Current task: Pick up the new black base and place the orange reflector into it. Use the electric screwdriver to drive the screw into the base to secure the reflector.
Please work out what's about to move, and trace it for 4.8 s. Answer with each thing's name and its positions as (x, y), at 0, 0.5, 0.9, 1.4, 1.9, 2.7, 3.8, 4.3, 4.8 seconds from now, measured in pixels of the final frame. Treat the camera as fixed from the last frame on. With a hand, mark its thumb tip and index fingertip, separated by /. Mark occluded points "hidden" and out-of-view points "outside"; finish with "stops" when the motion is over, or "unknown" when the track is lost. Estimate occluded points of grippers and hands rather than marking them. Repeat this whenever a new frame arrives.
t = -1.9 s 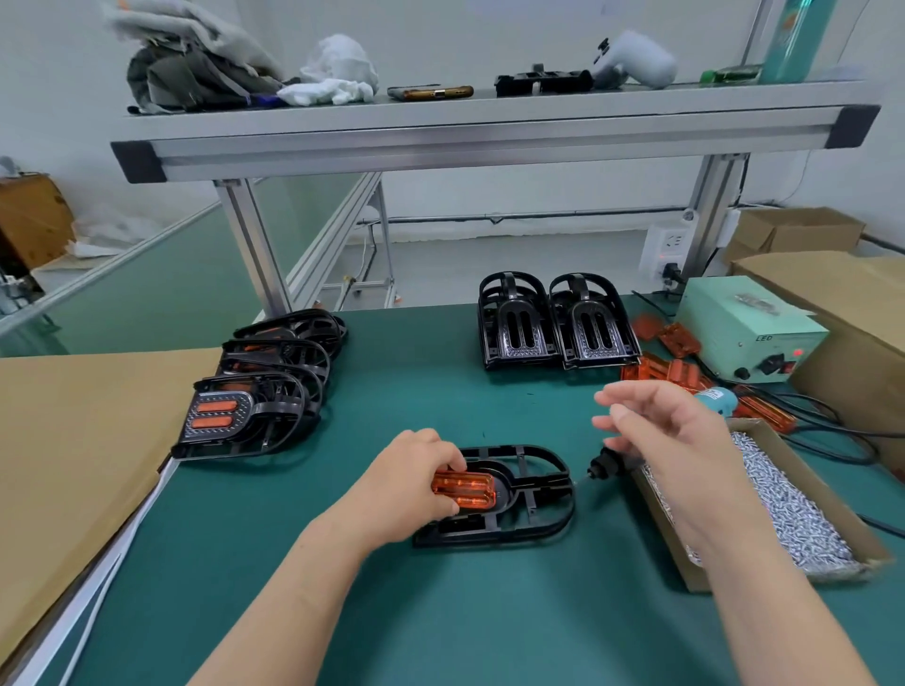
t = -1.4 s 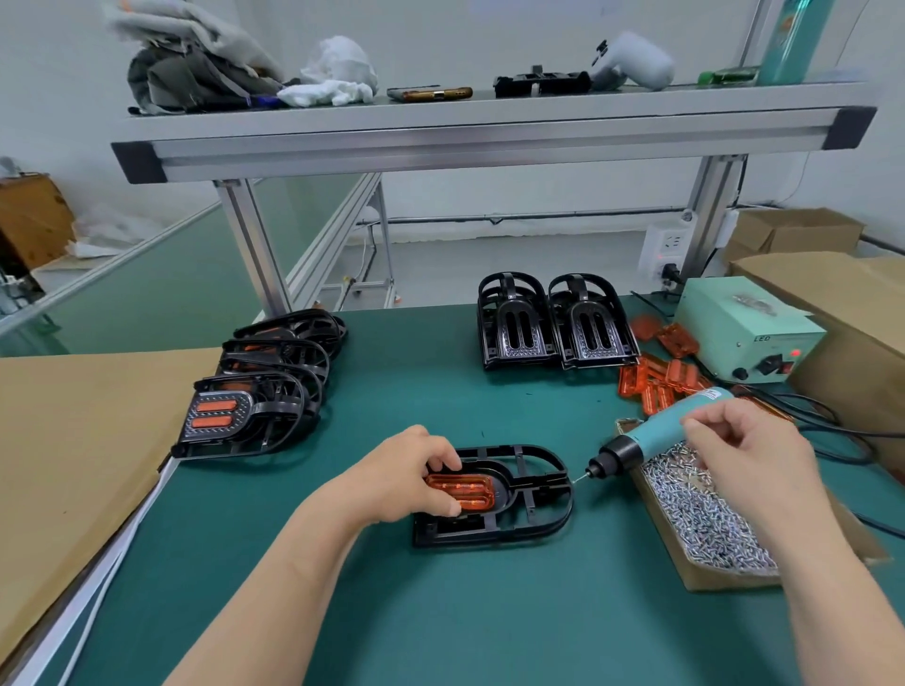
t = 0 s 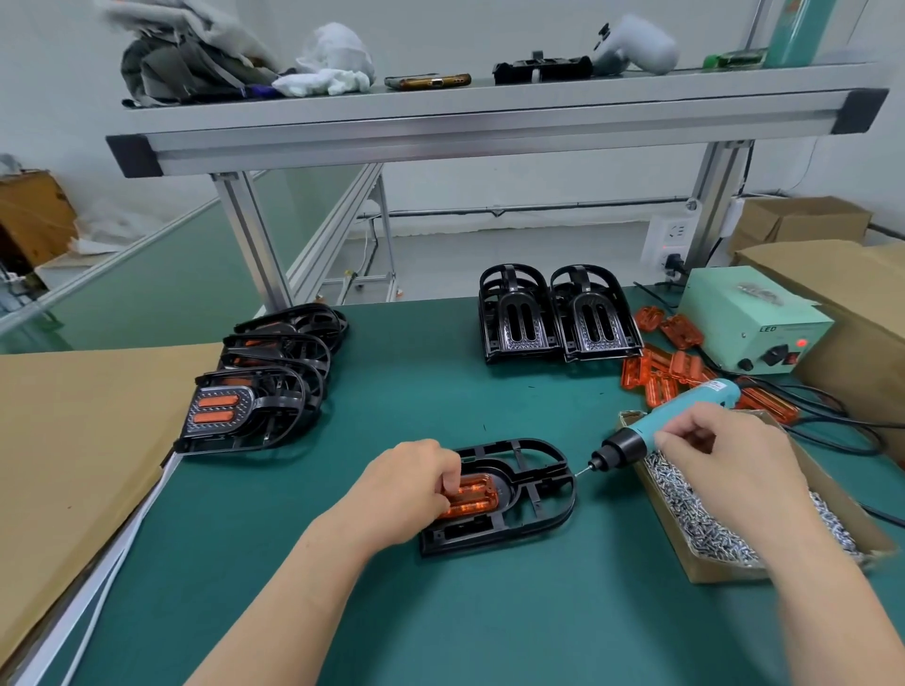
black pedal base: (496, 498) (520, 492) stops
teal electric screwdriver: (665, 423) (665, 423) (665, 423) (665, 423) (678, 419) (696, 381) (667, 359) (656, 366) (631, 371)
small silver screw: hidden hidden (553, 436) hidden hidden hidden (515, 465) (508, 467) (506, 470)
left hand: (442, 495)/(454, 491) (516, 454)/(525, 443) (560, 447)/(562, 437) (526, 442)/(531, 449) (525, 449)/(529, 455) (530, 462)/(534, 470) (510, 467)/(515, 478) (504, 471)/(509, 482) (503, 482)/(504, 482)
right hand: (658, 436)/(663, 446) (577, 422)/(588, 440) (549, 426)/(570, 457) (635, 389)/(652, 402) (654, 397)/(670, 403) (649, 346)/(630, 360) (625, 333)/(631, 347) (620, 334)/(628, 349) (612, 339)/(620, 351)

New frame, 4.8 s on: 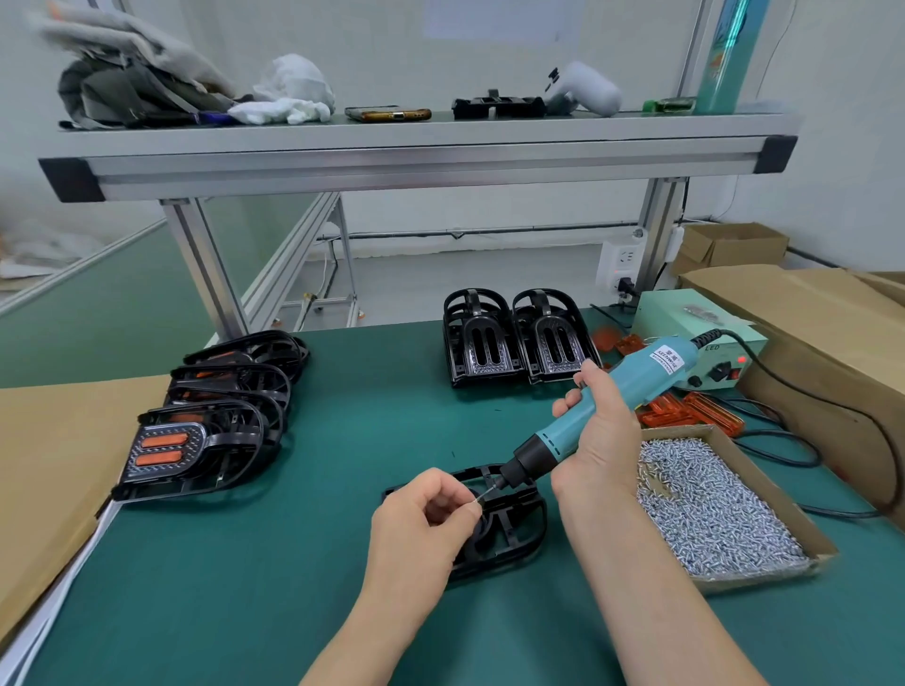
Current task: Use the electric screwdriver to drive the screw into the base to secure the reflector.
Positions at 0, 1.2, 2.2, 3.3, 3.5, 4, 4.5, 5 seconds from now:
black pedal base: (484, 523) (484, 523) (478, 520) (463, 522) (461, 524) (459, 526) (456, 530) (467, 523)
teal electric screwdriver: (602, 407) (596, 414) (595, 404) (534, 384) (519, 381) (484, 379) (466, 387) (513, 379)
left hand: (475, 511)/(476, 512) (469, 513)/(469, 520) (512, 535)/(472, 480) (509, 552)/(428, 447) stops
right hand: (575, 363)/(582, 374) (566, 371)/(576, 383) (564, 364)/(580, 375) (496, 360)/(512, 374) (480, 364)/(496, 378) (444, 372)/(459, 389) (428, 381)/(446, 400) (463, 362)/(473, 384)

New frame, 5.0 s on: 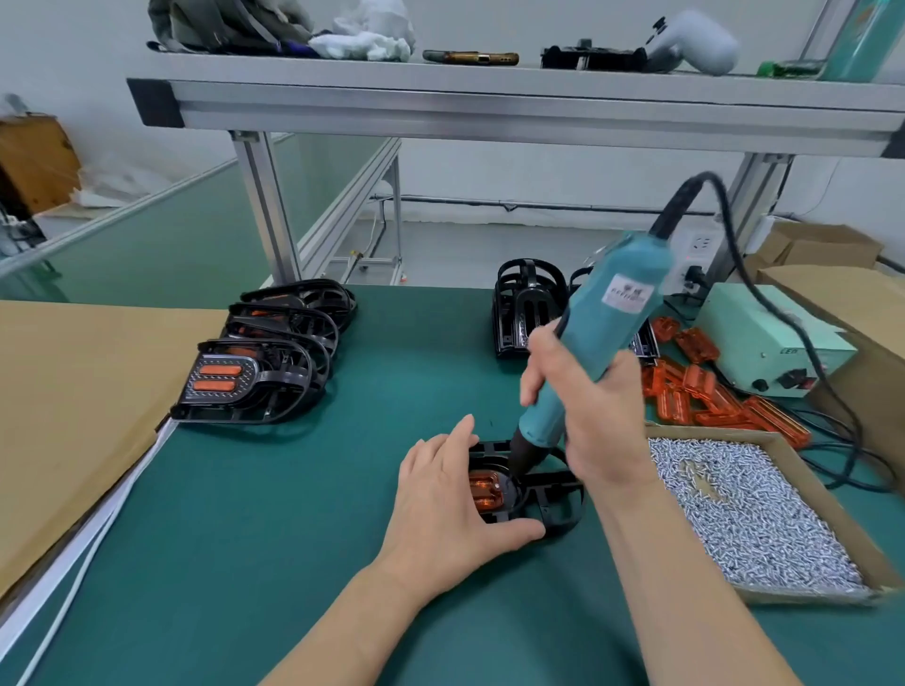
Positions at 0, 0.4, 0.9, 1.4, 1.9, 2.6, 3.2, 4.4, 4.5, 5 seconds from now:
black pedal base: (506, 491) (510, 488) (511, 487) (509, 488) (510, 487) (533, 489) stops
teal electric screwdriver: (590, 347) (695, 374) (710, 433) (713, 438) (713, 438) (713, 438) (709, 438) (685, 342) (680, 341) (683, 335)
small silver screw: hidden hidden hidden hidden hidden (544, 438) (512, 438) (520, 456) stops
left hand: (542, 525)/(468, 412) (541, 520)/(469, 408) (541, 514)/(472, 409) (544, 515)/(473, 408) (541, 500)/(477, 409) (545, 441)/(539, 445) (502, 440)/(507, 448) (506, 456)/(515, 468) (508, 459)/(514, 468) (498, 455)/(510, 464)
right hand: (526, 327)/(533, 351) (710, 325)/(700, 341) (701, 396)/(712, 424) (724, 459)/(715, 469) (702, 490)/(717, 505) (540, 433)/(551, 446) (707, 424)/(749, 437) (639, 306)/(650, 311) (623, 303)/(642, 314) (622, 295)/(633, 315)

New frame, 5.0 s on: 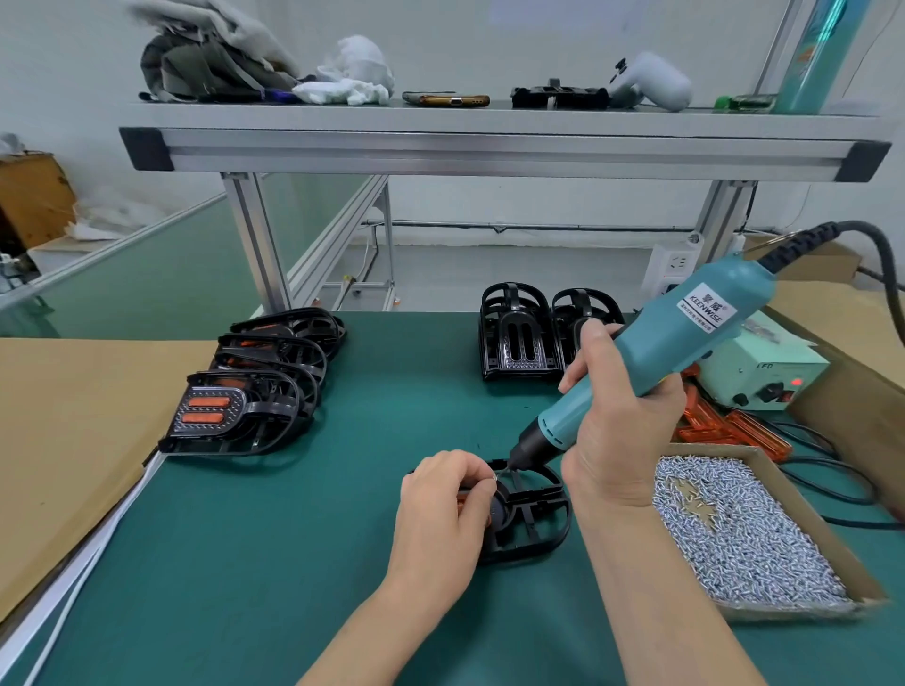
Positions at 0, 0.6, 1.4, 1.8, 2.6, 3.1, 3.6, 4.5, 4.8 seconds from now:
black pedal base: (506, 513) (506, 513) (477, 517) (470, 514) (462, 516) (463, 517) (479, 517) (488, 516) (488, 517)
teal electric screwdriver: (643, 359) (633, 364) (535, 355) (470, 365) (439, 373) (441, 377) (529, 363) (677, 448) (672, 452)
small silver screw: (496, 478) (488, 474) (455, 494) hidden hidden hidden hidden hidden hidden
left hand: (482, 479)/(493, 488) (477, 480)/(484, 486) (487, 579)/(417, 431) (482, 570)/(394, 422) (481, 569)/(394, 422) (482, 565)/(397, 421) (481, 569)/(400, 423) (483, 567)/(402, 422) (485, 572)/(408, 426)
right hand: (588, 322)/(599, 341) (597, 321)/(618, 339) (497, 332)/(509, 352) (441, 348)/(452, 366) (425, 360)/(438, 379) (426, 366)/(441, 394) (514, 320)/(530, 338) (658, 411)/(669, 422) (652, 417)/(710, 430)

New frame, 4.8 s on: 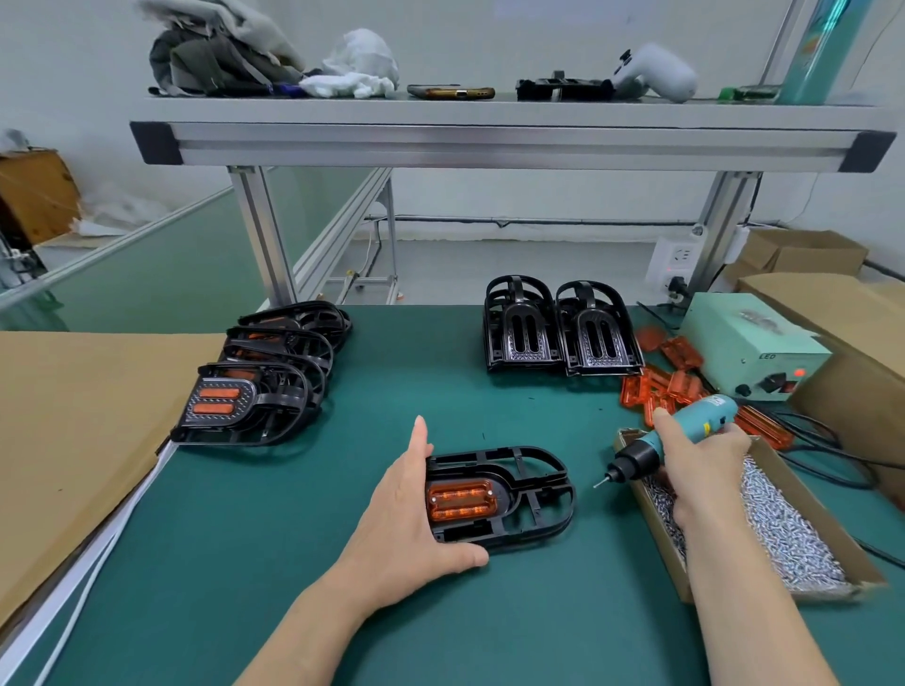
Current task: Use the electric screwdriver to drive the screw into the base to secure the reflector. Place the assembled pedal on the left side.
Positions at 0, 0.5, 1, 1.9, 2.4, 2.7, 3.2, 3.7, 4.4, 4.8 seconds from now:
black pedal base: (495, 499) (487, 484) (476, 446) (437, 402) (344, 394) (272, 407) (224, 422) (214, 431) (208, 443) (205, 437)
orange reflector: (461, 499) (456, 489) (420, 467) (407, 396) (313, 392) (239, 406) (189, 423) (186, 428) (179, 431) (177, 429)
left hand: (491, 556)/(415, 415) (485, 536)/(431, 402) (460, 476)/(415, 389) (441, 456)/(438, 470) (345, 439)/(354, 458) (281, 453)/(296, 464) (220, 468)/(236, 475) (192, 458)/(223, 498) (340, 457)/(329, 431) (336, 450)/(313, 423)
right hand: (655, 407)/(712, 420) (611, 428)/(595, 381) (553, 439)/(517, 415) (511, 404)/(507, 409) (478, 433)/(458, 455) (475, 441)/(457, 450) (473, 448)/(456, 447) (471, 451)/(456, 449) (465, 459)/(455, 450) (466, 457)/(454, 448)

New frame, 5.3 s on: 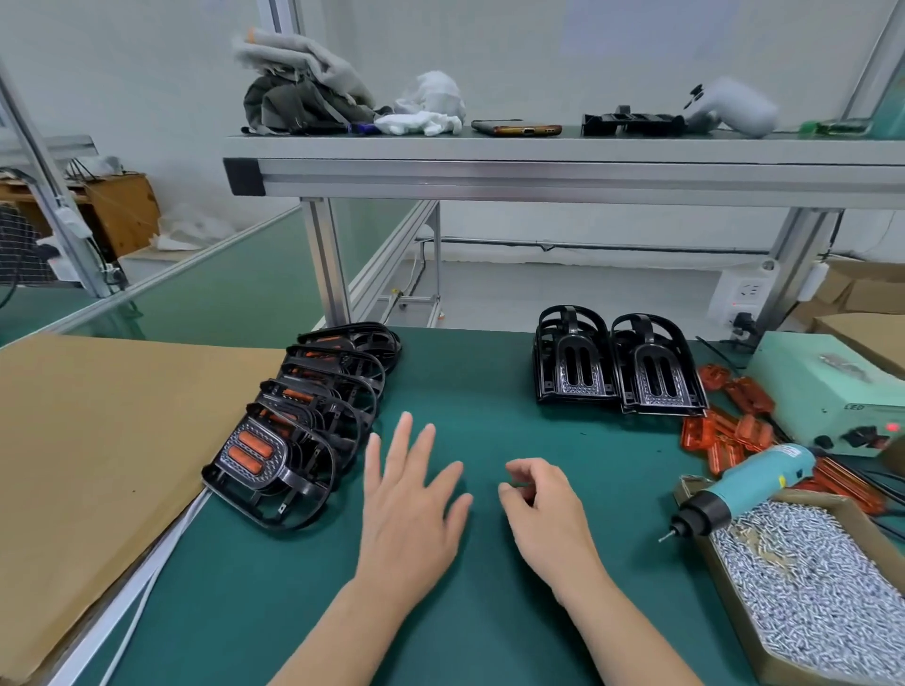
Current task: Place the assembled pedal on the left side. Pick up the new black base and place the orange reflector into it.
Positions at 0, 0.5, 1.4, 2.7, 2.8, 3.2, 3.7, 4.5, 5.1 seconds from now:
black pedal base: (575, 355) (572, 352) (572, 364) (490, 425) (501, 431) (527, 521) (525, 549) (547, 550) (546, 551)
orange reflector: hidden hidden hidden hidden hidden hidden hidden (694, 435) (676, 421)
left hand: (463, 495)/(453, 473) (477, 502)/(467, 483) (478, 496)/(472, 482) (495, 455)/(500, 441) (505, 483)/(487, 428) (503, 585)/(504, 439) (533, 613)/(507, 462) (532, 608)/(509, 462) (538, 584)/(509, 457)
right hand: (506, 481)/(505, 463) (574, 410)/(570, 362) (573, 406)/(589, 390) (496, 513)/(507, 472) (532, 497)/(534, 458) (588, 492)/(549, 446) (530, 499)/(531, 459) (723, 453)/(703, 443) (661, 408)/(676, 427)

